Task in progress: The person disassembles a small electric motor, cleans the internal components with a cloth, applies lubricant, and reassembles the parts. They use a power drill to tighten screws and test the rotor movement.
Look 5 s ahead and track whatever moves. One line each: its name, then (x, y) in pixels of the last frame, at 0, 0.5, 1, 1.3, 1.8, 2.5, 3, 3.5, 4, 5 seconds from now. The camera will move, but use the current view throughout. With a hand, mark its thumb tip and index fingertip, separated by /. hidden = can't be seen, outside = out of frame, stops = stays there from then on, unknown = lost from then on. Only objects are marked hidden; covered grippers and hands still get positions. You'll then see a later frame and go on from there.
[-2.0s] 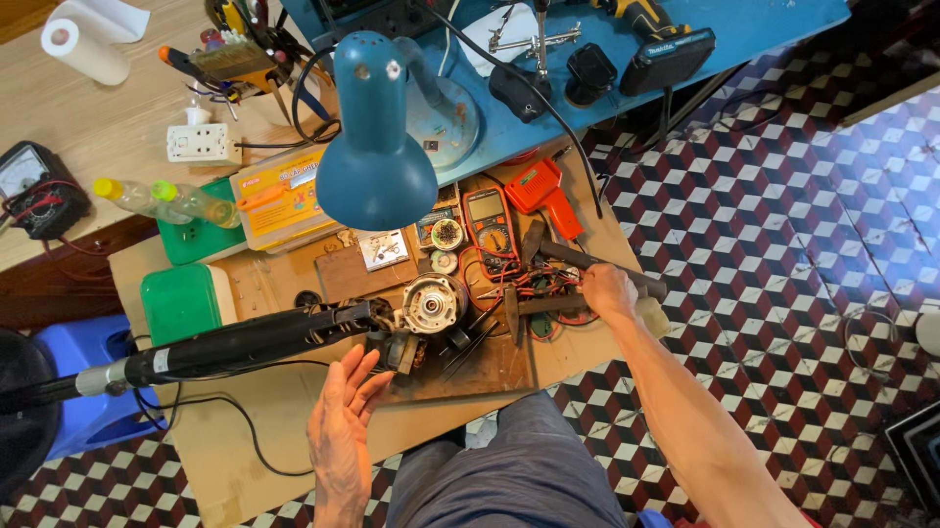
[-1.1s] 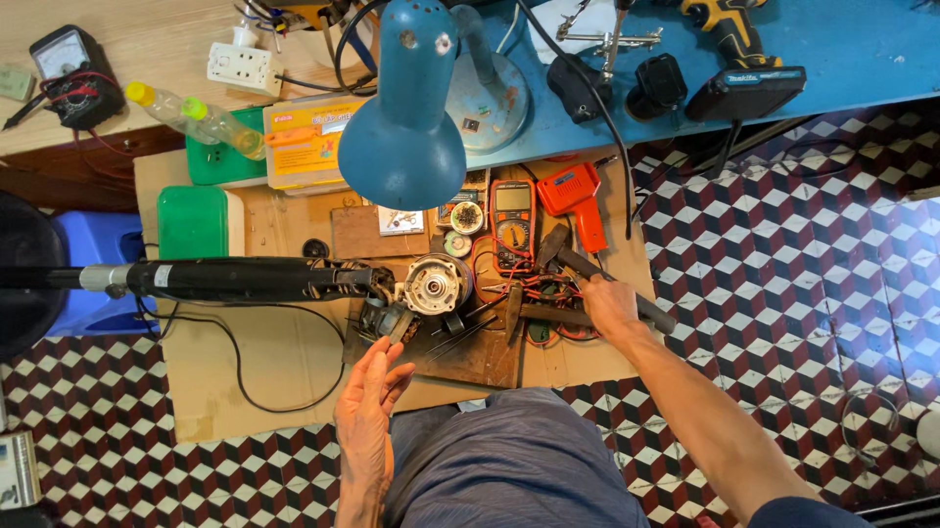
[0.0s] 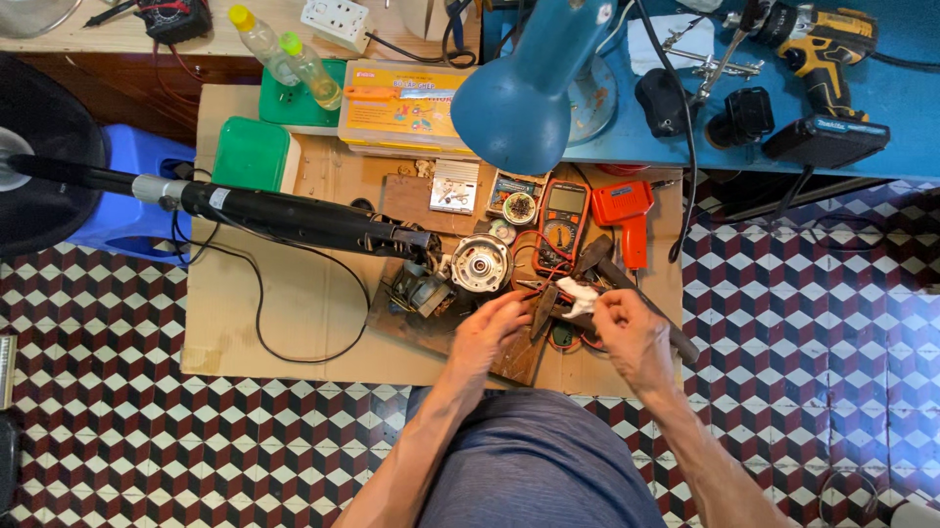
crumpled white cloth: (579, 298) (522, 320) (559, 314) (552, 323) (543, 337) (461, 382) (455, 377) (430, 344) (419, 300) hidden
metal motor rotor with shaft: (483, 302) (483, 302) (483, 302) (483, 302) (483, 302) (483, 302) (490, 315) (470, 313) (469, 298) (491, 235)
left hand: (511, 309)/(521, 297) (521, 323)/(525, 303) (539, 291)/(561, 279) (558, 288)/(597, 286) (537, 322)/(542, 325) (452, 367)/(461, 367) (445, 363)/(458, 367) (415, 336)/(431, 322) (444, 280)/(456, 280) (466, 175)/(481, 186)
right hand: (599, 306)/(602, 306) (562, 328)/(558, 314) (560, 317)/(568, 279) (576, 302)/(576, 267) (545, 303)/(536, 292) (525, 308)/(520, 300) (526, 312)/(512, 307) (498, 332)/(496, 315) (496, 323)/(497, 308) (517, 267)/(505, 287)

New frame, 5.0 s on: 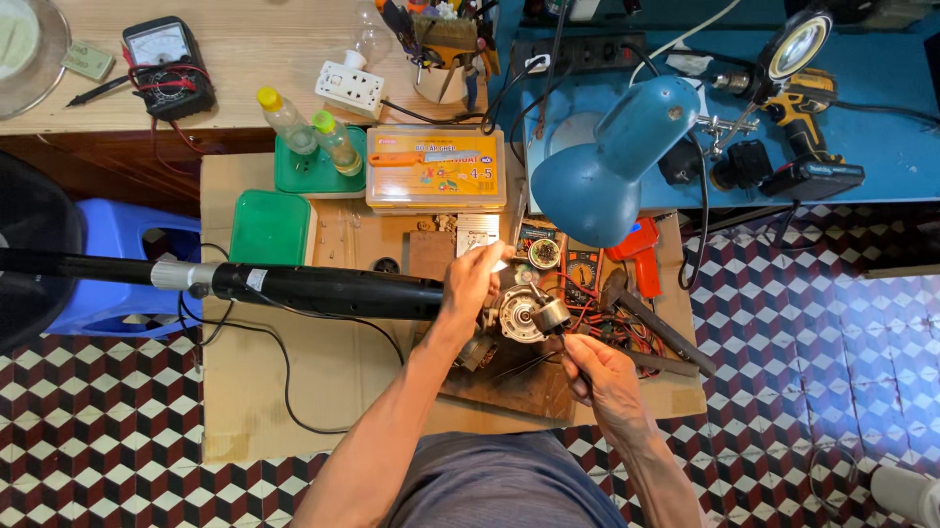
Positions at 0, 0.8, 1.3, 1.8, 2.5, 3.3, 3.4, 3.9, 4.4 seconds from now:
crumpled white cloth: hidden hidden hidden (485, 274) (470, 277) (486, 293) (486, 295) (430, 375) hidden
metal motor rotor with shaft: (549, 315) (588, 319) (565, 286) (544, 297) (537, 317) (535, 326) (536, 325) (569, 325) (554, 354)
left hand: (499, 249)/(509, 256) (527, 196)/(518, 200) (534, 244)/(540, 247) (515, 266)/(514, 268) (500, 289)/(506, 283) (510, 314)/(522, 301) (506, 311)/(519, 295) (425, 345)/(443, 341) (443, 367)/(437, 369)
right hand: (572, 340)/(561, 358) (606, 349)/(594, 369) (583, 316)/(568, 331) (568, 321)/(551, 334) (560, 339)/(542, 337) (557, 345)/(536, 348) (557, 345)/(538, 350) (588, 347)/(571, 355) (579, 364)/(564, 366)

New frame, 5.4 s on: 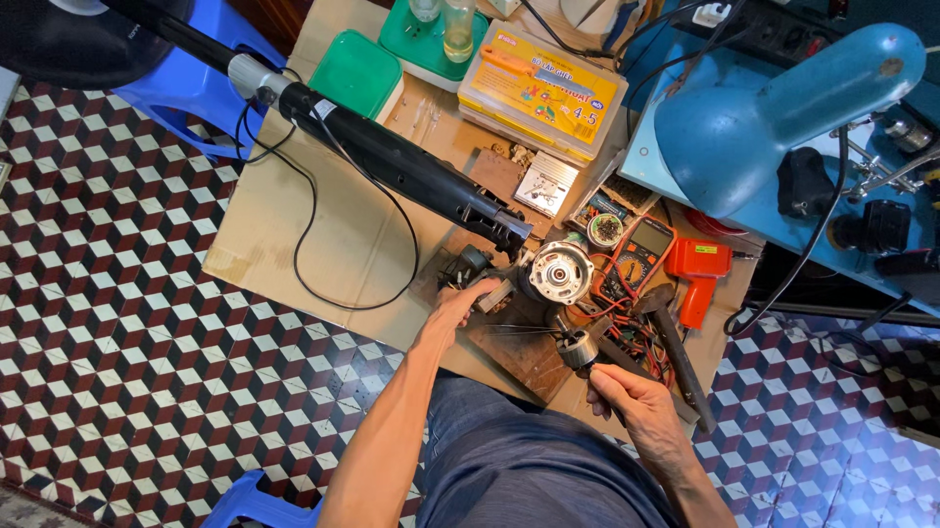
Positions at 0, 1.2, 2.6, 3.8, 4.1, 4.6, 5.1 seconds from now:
crumpled white cloth: hidden (488, 350) (474, 352) (432, 320) (420, 337) (440, 345) hidden
metal motor rotor with shaft: (577, 349) (577, 336) (599, 315) (607, 321) (600, 319) (591, 318) (598, 309)
motor stator with copper windings: (482, 285) (532, 321) (505, 318) (496, 283) stops
left hand: (493, 284)/(475, 305) (482, 282)/(522, 314) (474, 283)/(507, 314) (439, 288)/(441, 294) (430, 312)/(436, 286) (454, 317)/(459, 285) (592, 191)/(590, 178)
right hand: (601, 377)/(583, 375) (602, 367)/(583, 359) (613, 350)/(594, 347) (616, 356)/(597, 358) (611, 353)/(592, 348) (601, 352)/(584, 354) (603, 342)/(583, 348)

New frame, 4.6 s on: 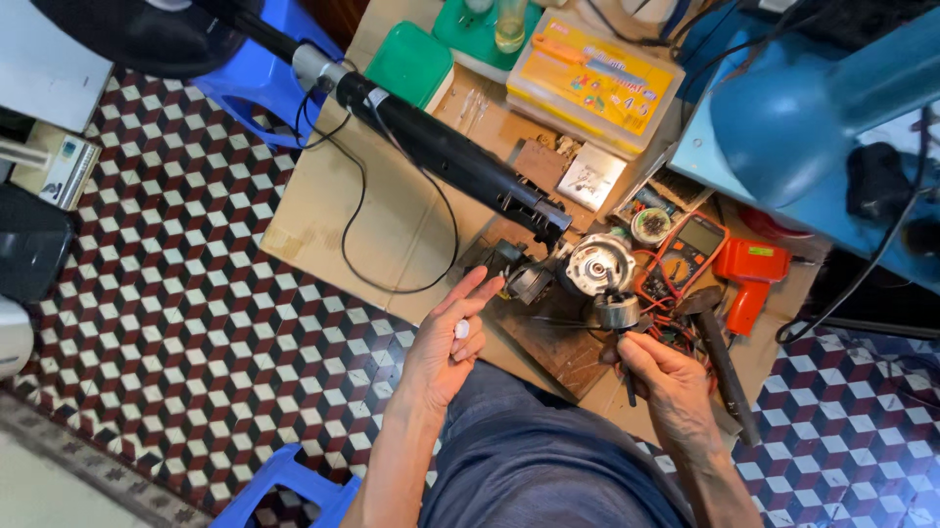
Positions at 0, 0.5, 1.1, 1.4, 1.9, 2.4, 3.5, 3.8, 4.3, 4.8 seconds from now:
crumpled white cloth: (461, 329) hidden hidden hidden (625, 329) (627, 333) (640, 326) hidden hidden hidden
metal motor rotor with shaft: (617, 311) (624, 302) (675, 333) (782, 307) (794, 301) (803, 305) (833, 320) (756, 323) (650, 312) (640, 314)
left hand: (477, 302)/(483, 271) (626, 180)/(624, 167) (689, 146)/(670, 148) (677, 208)/(674, 212) (654, 304)/(651, 318) (652, 310)/(652, 320) (665, 295)/(677, 292) (639, 277)/(650, 270) (613, 285)/(613, 275) (611, 303)/(620, 299)
right hand: (625, 346)/(607, 347) (628, 336)/(607, 341) (668, 364)/(653, 350) (737, 330)/(724, 317) (745, 310)/(743, 292) (750, 316)/(739, 299) (772, 358)/(781, 314) (775, 352)/(771, 312) (661, 332)/(667, 300) (651, 333)/(658, 299)

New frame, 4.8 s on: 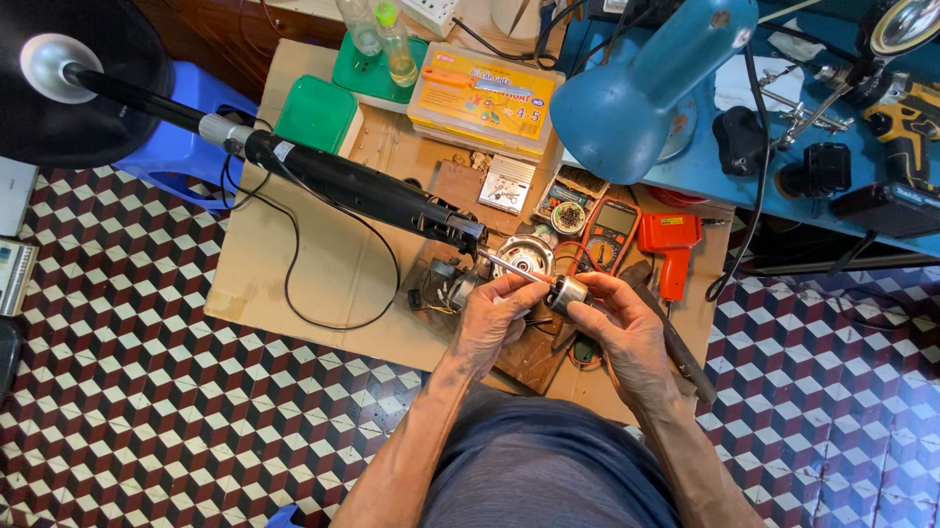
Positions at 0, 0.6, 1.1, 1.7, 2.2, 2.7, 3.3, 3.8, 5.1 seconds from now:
crumpled white cloth: hidden hidden (493, 241) hidden hidden (311, 169) hidden hidden hidden
metal motor rotor with shaft: (567, 295) (561, 282) (551, 231) (493, 183) (308, 135) (334, 153) (477, 213) (486, 217) (483, 220)
oil bottle with green cap: (397, 47) (397, 47) (397, 47) (397, 47) (397, 47) (415, 73) (536, 303) (538, 306) (550, 302)
left hand: (537, 289)/(547, 284) (524, 275)/(535, 263) (492, 233)/(497, 210) (474, 179)/(492, 189) (305, 133)/(330, 144) (338, 146)/(345, 152) (484, 226)/(482, 192) (495, 236)/(494, 196) (494, 237)/(493, 198)
right hand: (580, 310)/(582, 278) (573, 299)/(581, 269) (568, 243)/(569, 226) (496, 197)/(511, 186) (412, 107)/(442, 92) (399, 91)/(424, 66) (514, 291)/(529, 286) (517, 294)/(528, 290) (529, 287)/(536, 292)

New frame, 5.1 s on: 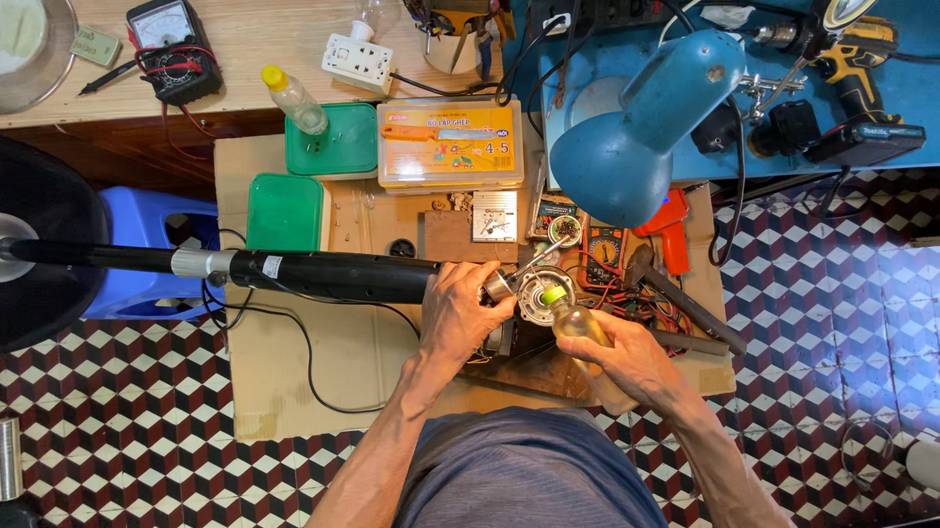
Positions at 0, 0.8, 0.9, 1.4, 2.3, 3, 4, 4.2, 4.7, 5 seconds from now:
crumpled white cloth: hidden hidden hidden hidden (485, 274) (484, 272) (485, 270) (476, 273) (394, 283) (373, 286)
metal motor rotor with shaft: (496, 287) (494, 290) (494, 290) (494, 265) (492, 238) (489, 235) (484, 232) (472, 233) (382, 248) (361, 254)
oil bottle with green cap: (589, 346) (608, 331) (608, 331) (616, 329) (564, 346) (567, 344) (561, 343) (558, 335) (398, 164) (379, 153)
left hand: (513, 301)/(497, 262) (510, 303)/(494, 266) (509, 303)/(494, 266) (504, 271)/(499, 263) (495, 236)/(500, 239) (492, 235)/(497, 236) (484, 230)/(491, 233) (471, 231)/(482, 236) (371, 248)/(390, 247) (348, 255)/(368, 255)
right hand: (567, 342)/(567, 334) (588, 325)/(585, 319) (588, 323)/(586, 318) (595, 326)/(591, 307) (543, 343)/(544, 334) (545, 341)/(546, 334) (542, 339)/(549, 341) (543, 339)/(552, 329) (384, 179)/(409, 149) (372, 164)/(382, 134)

